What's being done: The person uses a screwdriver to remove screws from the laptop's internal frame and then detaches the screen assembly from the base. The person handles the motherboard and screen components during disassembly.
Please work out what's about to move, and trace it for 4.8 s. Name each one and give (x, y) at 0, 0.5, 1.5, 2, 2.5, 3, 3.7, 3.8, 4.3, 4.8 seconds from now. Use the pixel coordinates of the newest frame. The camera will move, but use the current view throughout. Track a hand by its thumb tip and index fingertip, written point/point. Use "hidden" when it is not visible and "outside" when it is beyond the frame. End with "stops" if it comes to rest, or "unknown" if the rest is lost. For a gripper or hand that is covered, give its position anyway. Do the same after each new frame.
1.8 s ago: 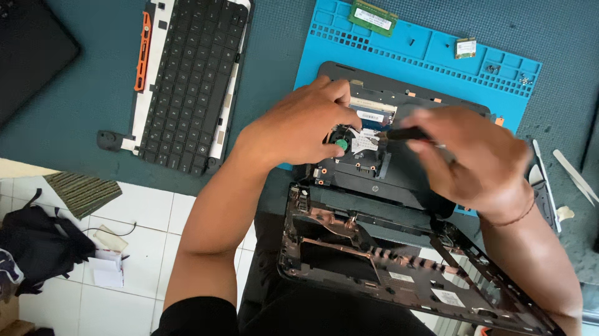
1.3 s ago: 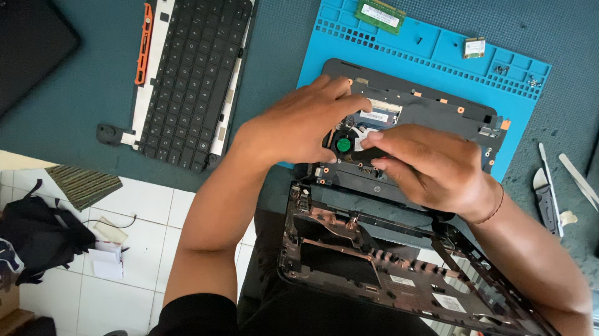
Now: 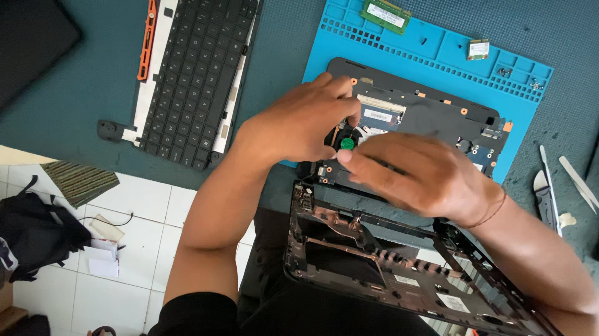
left hand: (329, 146)/(346, 126) (331, 155)/(346, 126) (323, 149)/(349, 119) (326, 148)/(342, 115) (322, 146)/(340, 116) (323, 146)/(339, 116) stops
right hand: (352, 167)/(348, 154) (373, 158)/(354, 149) (371, 165)/(361, 140) (362, 165)/(349, 153) (351, 170)/(337, 160) (347, 176)/(339, 167) (361, 169)/(340, 160) (356, 171)/(339, 161) (357, 172)/(345, 163) (354, 179)/(348, 161)

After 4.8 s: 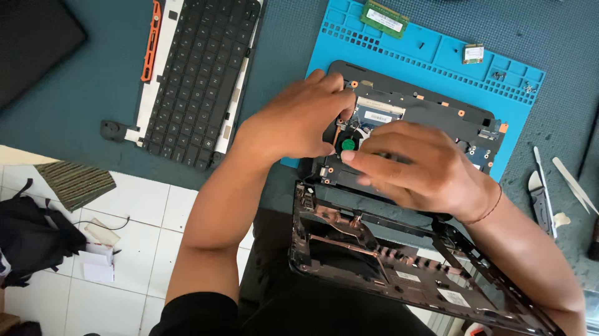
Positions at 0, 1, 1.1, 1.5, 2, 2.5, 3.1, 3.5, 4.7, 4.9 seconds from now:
red and black screwdriver: hidden hidden (410, 144) (545, 143) (524, 161) stops
left hand: (324, 147)/(336, 120) (325, 147)/(338, 122) (326, 148)/(338, 121) (344, 138)/(346, 115) (342, 119)/(344, 103) (340, 112)/(345, 97) (337, 119)/(338, 106) (341, 119)/(340, 107) (348, 121)/(332, 104) (351, 120)/(336, 105)
right hand: (355, 177)/(350, 158) (368, 167)/(354, 153) (414, 153)/(399, 132) (531, 149)/(550, 131) (510, 163)/(536, 138) (370, 121)/(368, 112) (357, 120)/(358, 121) (359, 130)/(357, 119) (355, 106)/(364, 116) (358, 108)/(361, 114)

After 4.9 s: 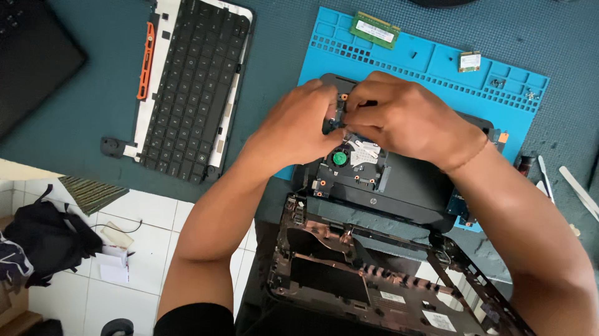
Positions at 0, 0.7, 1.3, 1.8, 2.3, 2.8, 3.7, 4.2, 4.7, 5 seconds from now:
laptop motherboard with fan: (406, 143) (403, 144) (408, 154) (408, 156) (411, 158) (406, 155) (415, 144) (402, 146) stops
left hand: (344, 133)/(328, 119) (336, 133)/(327, 121) (334, 129)/(334, 105) (336, 134)/(332, 111) (337, 122)/(327, 109) (315, 147)/(307, 125) (313, 204)/(309, 204) (302, 205)/(306, 201) (305, 206)/(300, 207) (307, 197)/(292, 196)
right hand: (346, 124)/(350, 129) (353, 116)/(339, 124) (430, 135)/(439, 106) (474, 180)/(498, 159) (478, 178)/(493, 169) (495, 182)/(499, 177) (498, 171)/(506, 169) (466, 175)/(486, 169) (367, 205)/(382, 153) (368, 188)/(377, 158)

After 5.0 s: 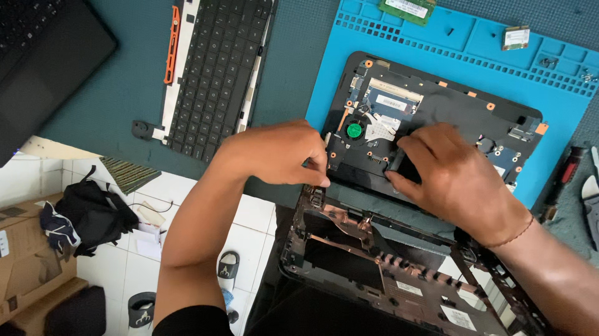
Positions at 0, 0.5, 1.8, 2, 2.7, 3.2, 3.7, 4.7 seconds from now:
laptop motherboard with fan: (432, 131) (436, 143) (430, 146) (430, 146) (430, 146) (435, 154) (441, 163) (434, 147)
left hand: (325, 183)/(310, 182) (327, 186)/(314, 171) (314, 159)/(329, 164) (313, 163)/(328, 164) (321, 179)/(324, 175) (324, 184)/(323, 187) (326, 183)/(326, 184) (323, 179)/(312, 187)
right hand: (390, 176)/(402, 145) (390, 177)/(405, 152) (337, 183)/(323, 186) (336, 183)/(330, 184) (363, 188)/(354, 99) (397, 170)/(408, 82) (404, 124)/(406, 97) (398, 100)/(401, 67)

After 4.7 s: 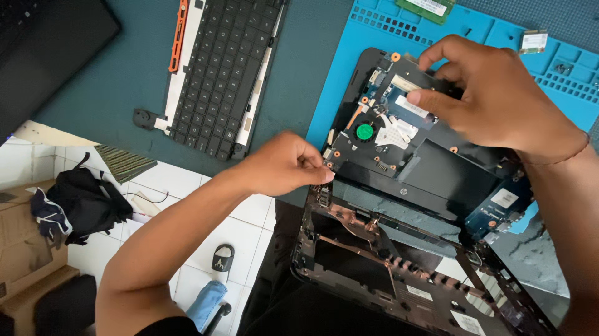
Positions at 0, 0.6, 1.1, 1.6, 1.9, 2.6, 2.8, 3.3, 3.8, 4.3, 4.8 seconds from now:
laptop motherboard with fan: (449, 148) (448, 153) (446, 153) (447, 155) (448, 155) (438, 155) (434, 150) (439, 144) stops
left hand: (332, 177)/(320, 184) (331, 176)/(310, 186) (330, 177)/(311, 186) (329, 177)/(315, 183) (319, 182)/(308, 163) (331, 184)/(327, 184) (330, 178)/(319, 182) (327, 176)/(324, 179) (320, 167)/(322, 154) (318, 171)/(323, 156) (320, 173)/(324, 168)
right hand: (415, 99)/(419, 64) (412, 107)/(417, 67) (408, 106)/(419, 72) (407, 114)/(409, 75) (404, 110)/(414, 75) (394, 110)/(401, 80) (397, 107)/(402, 76) (403, 103)/(414, 76) (338, 182)/(336, 182) (334, 177)/(346, 182) (345, 179)/(342, 171)

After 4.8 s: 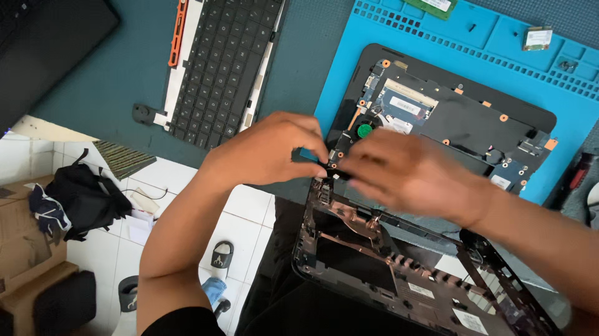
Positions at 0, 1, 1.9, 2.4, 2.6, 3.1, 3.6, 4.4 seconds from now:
laptop motherboard with fan: (442, 139) (444, 144) (439, 144) (447, 150) stops
left hand: (322, 170)/(326, 165) (333, 180)/(334, 176) (334, 182)/(330, 182) (335, 180)/(330, 183) (335, 180)/(332, 182) (332, 172)/(329, 175) (327, 171)/(321, 159) (331, 174)/(321, 163)
right hand: (347, 177)/(344, 168) (410, 145)/(422, 70) (409, 145)/(413, 87) (414, 148)/(418, 91) (414, 150)/(418, 93) (408, 149)/(417, 88) (407, 149)/(419, 86) (403, 156)/(420, 87)

